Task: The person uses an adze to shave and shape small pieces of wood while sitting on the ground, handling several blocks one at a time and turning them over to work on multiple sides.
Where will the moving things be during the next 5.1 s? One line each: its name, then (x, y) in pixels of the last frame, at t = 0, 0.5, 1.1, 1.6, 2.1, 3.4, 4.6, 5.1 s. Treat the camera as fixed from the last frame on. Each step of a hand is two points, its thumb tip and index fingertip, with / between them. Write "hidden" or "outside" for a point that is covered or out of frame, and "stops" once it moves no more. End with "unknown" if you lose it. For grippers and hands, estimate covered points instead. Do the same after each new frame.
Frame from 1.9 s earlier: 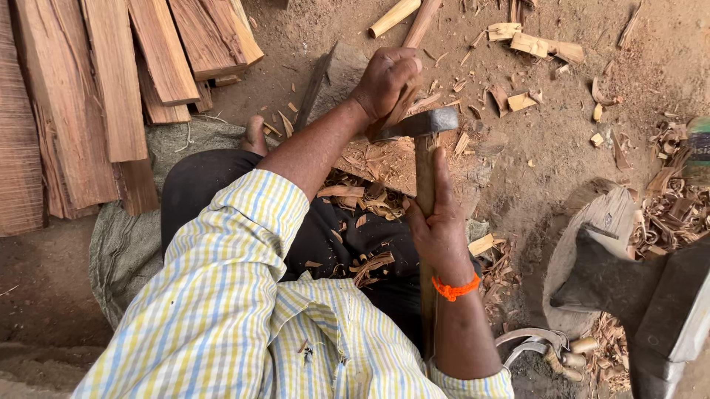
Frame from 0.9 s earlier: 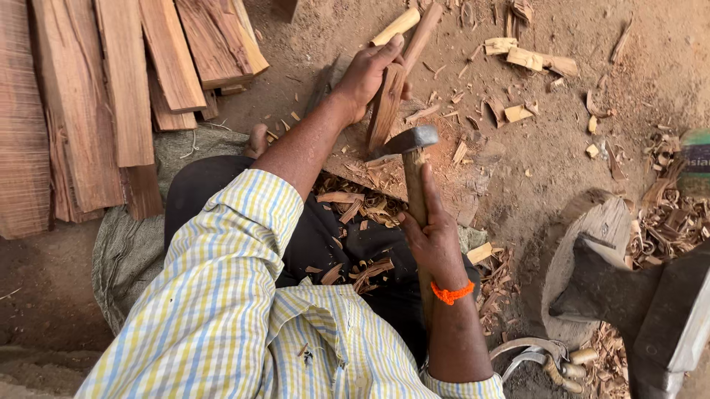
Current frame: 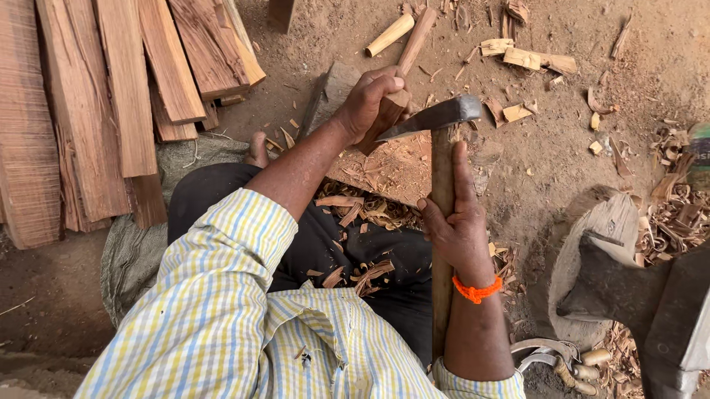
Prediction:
adze with steel head and wooden handle: (443, 172) (565, 190) (479, 174) (438, 192) (432, 188) (590, 201) (587, 192) (655, 230)
short reddish-brown wood block: (384, 120) (376, 122) (377, 119) (378, 111) (385, 122) (390, 133) stops
left hand: (394, 85)/(396, 94) (389, 81)/(395, 89) (390, 80)/(397, 86) (388, 63)/(392, 78) (400, 79)/(407, 96) (406, 101)/(410, 110) (406, 97)/(411, 103) (410, 103)/(412, 112)
right hand: (424, 205)/(457, 145) (481, 216)/(570, 175) (443, 210)/(502, 155) (419, 221)/(455, 172) (420, 223)/(449, 169) (519, 223)/(638, 176) (500, 217)/(613, 170) (557, 232)/(688, 197)

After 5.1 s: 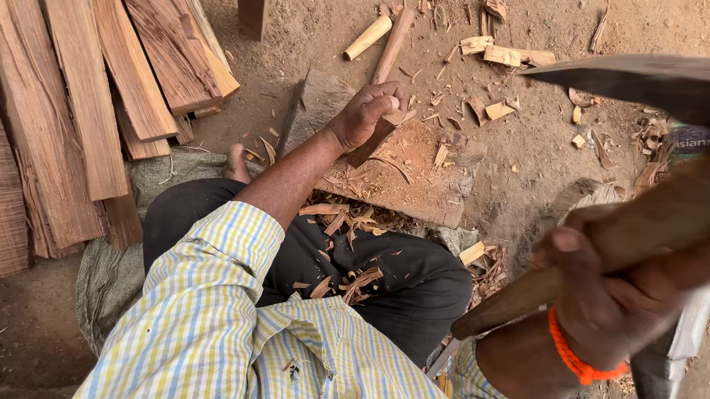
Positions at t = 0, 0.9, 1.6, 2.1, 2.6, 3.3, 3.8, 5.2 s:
adze with steel head and wooden handle: (638, 231) (450, 172) (450, 174) (635, 235) (439, 174) (421, 177) (524, 188) (469, 196)
left hand: (394, 107)/(397, 115) (391, 100)/(392, 108) (382, 88)/(390, 95) (393, 103)/(393, 110) (392, 88)/(396, 98) (390, 93)/(395, 103) (385, 91)/(392, 101) (385, 87)/(393, 97)
right hand: (543, 234)/(668, 197) (427, 201)/(471, 140) (436, 208)/(493, 155) (531, 234)/(667, 206) (416, 202)/(461, 144) (407, 210)/(433, 149) (469, 220)/(547, 163) (428, 224)/(482, 172)

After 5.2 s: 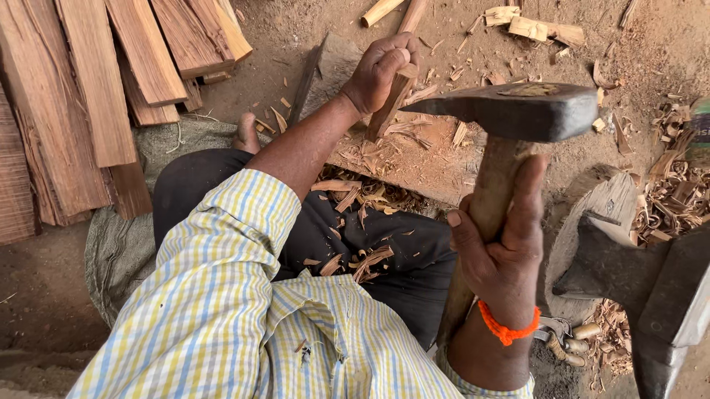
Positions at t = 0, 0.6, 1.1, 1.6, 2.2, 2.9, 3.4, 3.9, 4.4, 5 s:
adze with steel head and wooden handle: (496, 183) (439, 167) (440, 188) (505, 176) (480, 162) (529, 167) (491, 165) (464, 165) (437, 167) (495, 177)
short reddish-brown wood block: (392, 103) (389, 100) (394, 104) (392, 119) (396, 116) (393, 105) (389, 106) (389, 110) (394, 106) (397, 109)
left hand: (408, 55)/(415, 66) (399, 53)/(408, 64) (425, 65)/(417, 70) (418, 77)/(416, 90) (424, 86)/(421, 96) (418, 71)/(416, 85) (416, 68)/(413, 81) stops
right hand: (447, 209)/(516, 157) (429, 207)/(478, 151) (420, 223)/(458, 170) (467, 209)/(547, 159) (452, 197)/(512, 132) (483, 201)/(569, 150) (456, 204)/(525, 147) (444, 202)/(500, 141) (417, 193)/(464, 134) (467, 207)/(539, 153)

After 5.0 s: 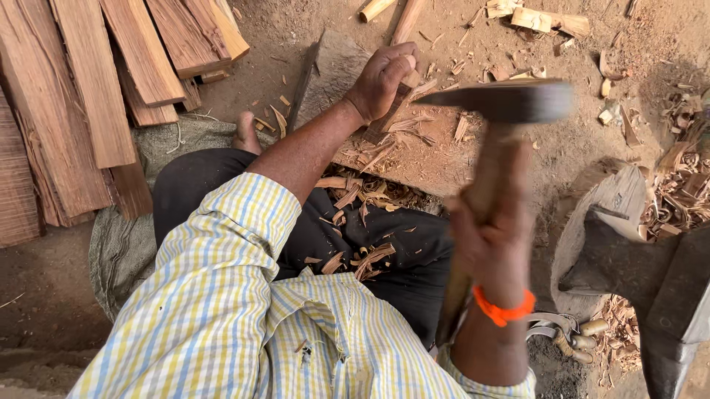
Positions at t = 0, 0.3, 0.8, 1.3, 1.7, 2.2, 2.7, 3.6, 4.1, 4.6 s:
adze with steel head and wooden handle: (490, 172) (507, 167) (449, 177) (461, 186) (455, 194) (453, 198) (529, 184) (459, 189) (464, 189) (479, 189)
short reddish-brown wood block: (394, 105) (394, 101) (386, 104) (391, 98) (396, 103) (405, 115) (426, 116) (389, 109) (412, 93) (403, 112)
left hand: (408, 60)/(411, 76) (405, 54)/(409, 69) (401, 54)/(406, 71) (400, 47)/(405, 65) (408, 48)/(417, 58) (435, 93)/(436, 81) (414, 140)/(422, 122) (369, 117)/(385, 94) (440, 81)/(417, 79) (429, 69)/(425, 82)
right hand: (465, 202)/(533, 147) (457, 204)/(526, 143) (428, 213)/(471, 152) (434, 211)/(475, 159) (435, 215)/(480, 170) (432, 218)/(476, 172) (498, 203)/(557, 169) (438, 209)/(489, 170) (437, 211)/(492, 169) (457, 221)/(506, 166)

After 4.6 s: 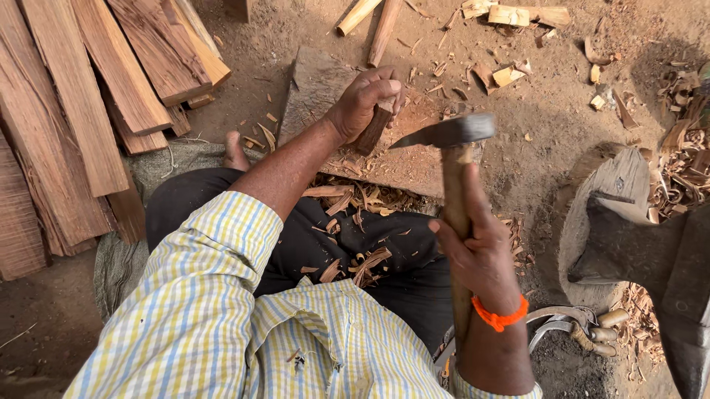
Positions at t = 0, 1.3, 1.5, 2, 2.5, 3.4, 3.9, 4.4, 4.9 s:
adze with steel head and wooden handle: (454, 191) (596, 211) (450, 170) (462, 171) (530, 188) (424, 175) (461, 174) (407, 181) (538, 188)
left hand: (394, 83)/(393, 95) (392, 97)/(391, 107) (390, 94)/(389, 109) (394, 99)/(391, 110) (394, 88)/(394, 103) (388, 79)/(392, 96) (389, 92)/(393, 99) (375, 76)/(378, 86) (386, 87)/(389, 95)
right hand: (438, 225)/(475, 166) (514, 233)/(626, 186) (442, 201)/(495, 134) (462, 212)/(526, 149) (481, 218)/(537, 166) (412, 203)/(434, 145) (442, 210)/(490, 148) (400, 207)/(419, 151) (475, 218)/(559, 161)

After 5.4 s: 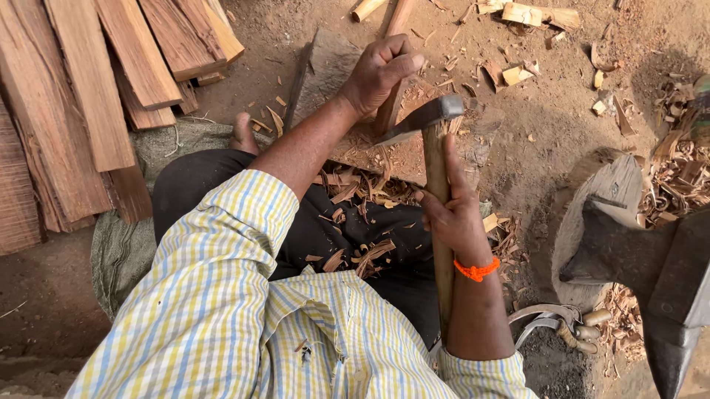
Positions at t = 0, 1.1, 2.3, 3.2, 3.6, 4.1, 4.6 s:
adze with steel head and wooden handle: (436, 166) (453, 157) (513, 178) (426, 175) (400, 183) (427, 179) (452, 182)
short reddish-brown wood block: (388, 104) (388, 108) (386, 104) (380, 99) (376, 92) (382, 98) (394, 105)
left hand: (413, 58)/(403, 68) (412, 71)/(405, 85) (404, 62)/(399, 85) (396, 30)/(402, 65) (380, 14)/(393, 59) (398, 52)/(402, 70) (391, 116)/(392, 91)
right hand: (418, 202)/(448, 143) (438, 192)/(487, 130) (469, 206)/(542, 153) (412, 205)/(451, 149) (391, 216)/(418, 159) (404, 210)/(443, 157) (430, 203)/(476, 156)

